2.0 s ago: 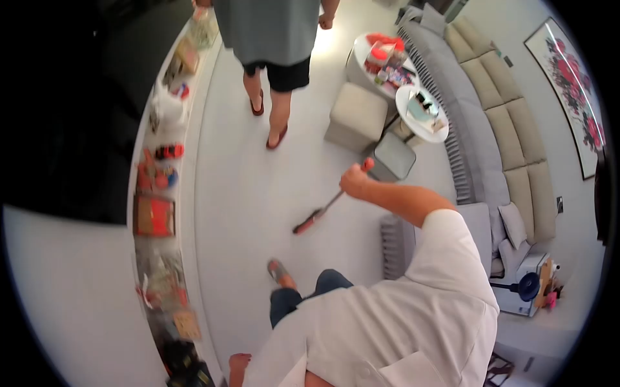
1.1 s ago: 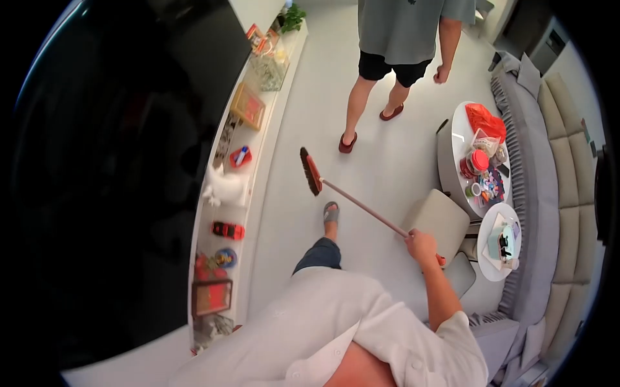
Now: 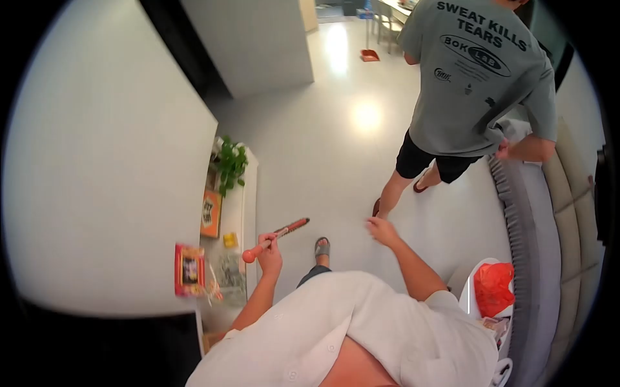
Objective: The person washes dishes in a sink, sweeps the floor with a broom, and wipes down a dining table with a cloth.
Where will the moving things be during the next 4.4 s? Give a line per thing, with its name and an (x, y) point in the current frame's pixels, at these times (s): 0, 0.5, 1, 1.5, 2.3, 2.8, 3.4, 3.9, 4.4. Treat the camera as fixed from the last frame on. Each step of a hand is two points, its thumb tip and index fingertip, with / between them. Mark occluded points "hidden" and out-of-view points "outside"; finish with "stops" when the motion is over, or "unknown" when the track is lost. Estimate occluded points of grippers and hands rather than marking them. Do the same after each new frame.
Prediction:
red broom: (276, 235) (287, 122) (304, 63) (314, 39) hidden hidden hidden hidden hidden
left hand: (275, 237)/(274, 236) (286, 99)/(285, 100) (302, 45)/(303, 47) (311, 23)/(311, 26) (306, 28)/(303, 31) (314, 10)/(315, 12) (316, 2)/(316, 3) outside outside
right hand: (373, 233)/(373, 231) (411, 231)/(412, 232) (367, 45)/(368, 47) (405, 76)/(406, 79) (375, 6)/(374, 8) outside (353, 4)/(353, 5) outside outside

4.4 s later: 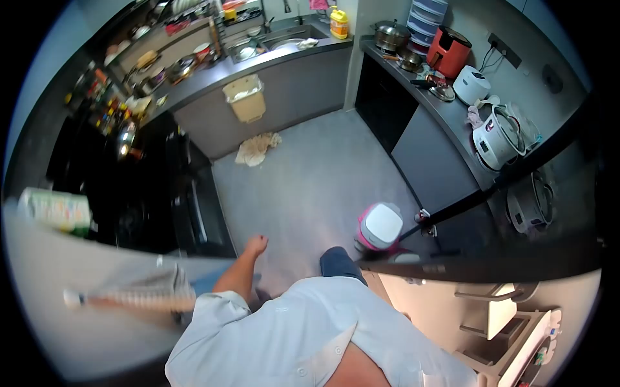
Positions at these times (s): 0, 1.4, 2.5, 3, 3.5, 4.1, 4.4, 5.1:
white wiping cloth: (308, 43) (338, 195) outside hidden (522, 381) (543, 356) (537, 360) (536, 370)
left hand: (268, 239)/(264, 243) (325, 189)/(333, 194) outside unknown
right hand: (391, 314)/(389, 319) (318, 224)/(337, 235) outside unknown

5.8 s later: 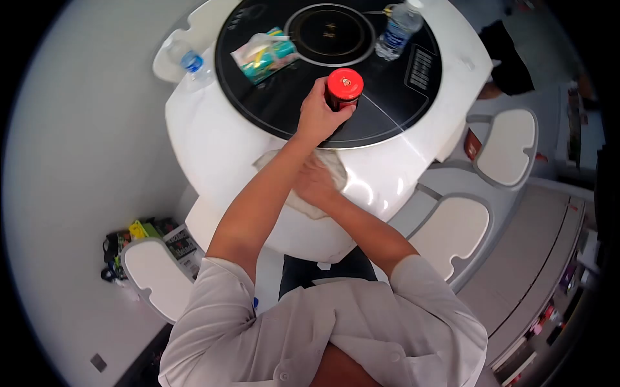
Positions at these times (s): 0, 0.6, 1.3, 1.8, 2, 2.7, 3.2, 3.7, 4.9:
white wiping cloth: (308, 181) (240, 142) (364, 177) (348, 196) (411, 152) (306, 112) (282, 77) (308, 97) (267, 85)
red-lidded sauce jar: (343, 90) (160, 134) (176, 122) stops
teal tissue pack: (265, 56) (265, 56) (265, 56) (266, 57) (239, 148) (256, 196) stops
water bottle with blue label: (399, 30) (399, 30) (399, 30) (399, 30) (399, 30) (399, 30) (399, 30) (316, 20) (184, 82)
left hand: (346, 105)/(328, 80) (173, 134)/(159, 131) (201, 140)/(175, 134) (266, 76)/(251, 49) (255, 162)/(230, 141) (236, 108)/(242, 105) (364, 47)/(327, 1) (316, 27)/(284, 8) (229, 100)/(231, 94)
right hand: (290, 179)/(286, 162) (224, 140)/(221, 124) (365, 164)/(371, 150) (352, 195)/(351, 180) (411, 145)/(412, 131) (294, 124)/(279, 107) (280, 102)/(277, 80) (301, 117)/(293, 101) (269, 77)/(249, 72)

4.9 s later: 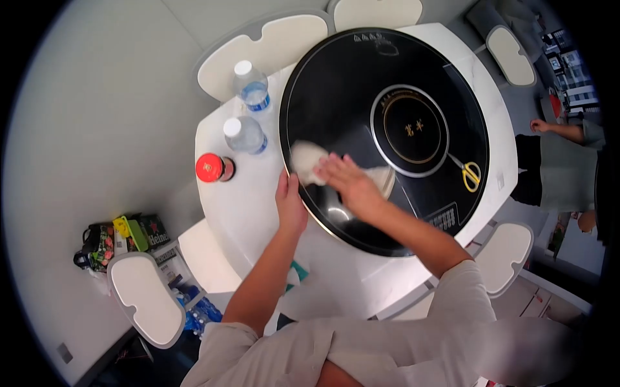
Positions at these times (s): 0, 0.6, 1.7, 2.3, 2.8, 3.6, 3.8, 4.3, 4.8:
white wiping cloth: (339, 171) (386, 108) (368, 181) stops
yellow-handled scissors: (468, 173) (468, 173) (466, 176) (470, 352) (507, 367) (524, 350) hidden hidden hidden
round black turntable: (399, 134) (398, 135) (415, 137) stops
left hand: (292, 172)/(293, 160) (292, 164)/(292, 152) (463, 179)/(464, 172) (478, 355)/(477, 354) (438, 342)/(434, 336) (430, 360)/(424, 359) (396, 373)/(391, 373) (329, 382)/(329, 380) (332, 352)/(341, 343)
right hand: (347, 167)/(327, 152) (384, 111)/(372, 93) (441, 292)/(454, 275) (469, 369)/(473, 364) (507, 372)/(507, 369) (523, 354)/(522, 356) (528, 358)/(527, 359) (497, 365)/(500, 360) (385, 251)/(383, 245)

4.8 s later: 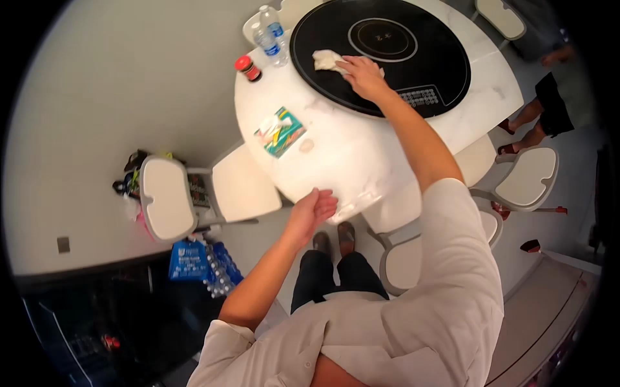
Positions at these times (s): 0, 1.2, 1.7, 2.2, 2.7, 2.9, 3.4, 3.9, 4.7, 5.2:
white wiping cloth: (341, 63) (387, 91) (413, 100) (386, 54) (411, 71) (400, 97) (382, 78) (363, 79) (386, 161) (328, 169)
teal tissue pack: (280, 133) (280, 133) (280, 133) (280, 133) (280, 133) (280, 133) (280, 133) (280, 133) (280, 133) (269, 115)
left hand: (312, 204)/(327, 207) (305, 81)/(320, 81) (312, 88)/(325, 90) (329, 93)/(343, 95) (326, 92)/(339, 94) (319, 83)/(329, 89) (328, 86)/(337, 94) (313, 75)/(319, 85) (313, 92)/(303, 79) (273, 131)/(254, 108)
right hand: (348, 78)/(340, 67) (370, 82)/(373, 81) (409, 88)/(412, 93) (388, 54)/(381, 45) (413, 71)/(407, 56) (417, 82)/(408, 69) (402, 60)/(395, 51) (382, 57)/(374, 52) (376, 147)/(375, 132) (324, 168)/(317, 153)

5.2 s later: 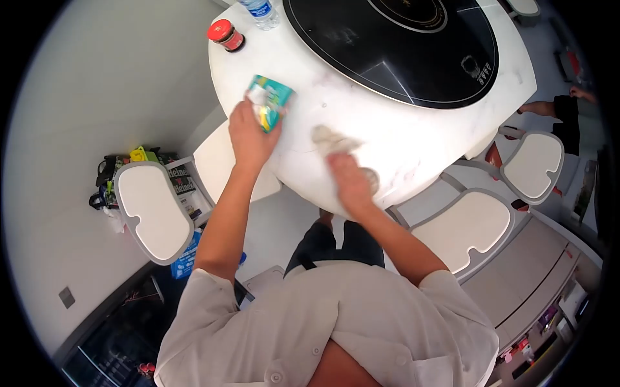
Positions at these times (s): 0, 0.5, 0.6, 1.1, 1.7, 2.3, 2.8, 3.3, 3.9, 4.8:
white wiping cloth: (344, 155) (432, 139) (399, 139) (458, 131) (314, 201) (403, 202) (521, 100) (528, 70) (512, 43) (518, 76)
teal tissue pack: (268, 101) (259, 77) stops
left hand: (278, 123)/(247, 95) (289, 127)/(269, 113) (310, 164)/(296, 151) (347, 187)/(335, 176) (274, 206)/(275, 181) (315, 231)/(317, 232) (508, 151)/(514, 164) (530, 102)/(523, 91) (516, 84)/(513, 78) (501, 99)/(497, 87)
right hand: (347, 163)/(338, 146) (420, 135)/(418, 113) (385, 156)/(381, 136) (446, 137)/(444, 118) (319, 200)/(302, 203) (413, 191)/(403, 193) (527, 95)/(525, 90) (523, 78)/(523, 70) (514, 69)/(515, 51) (517, 93)/(517, 77)

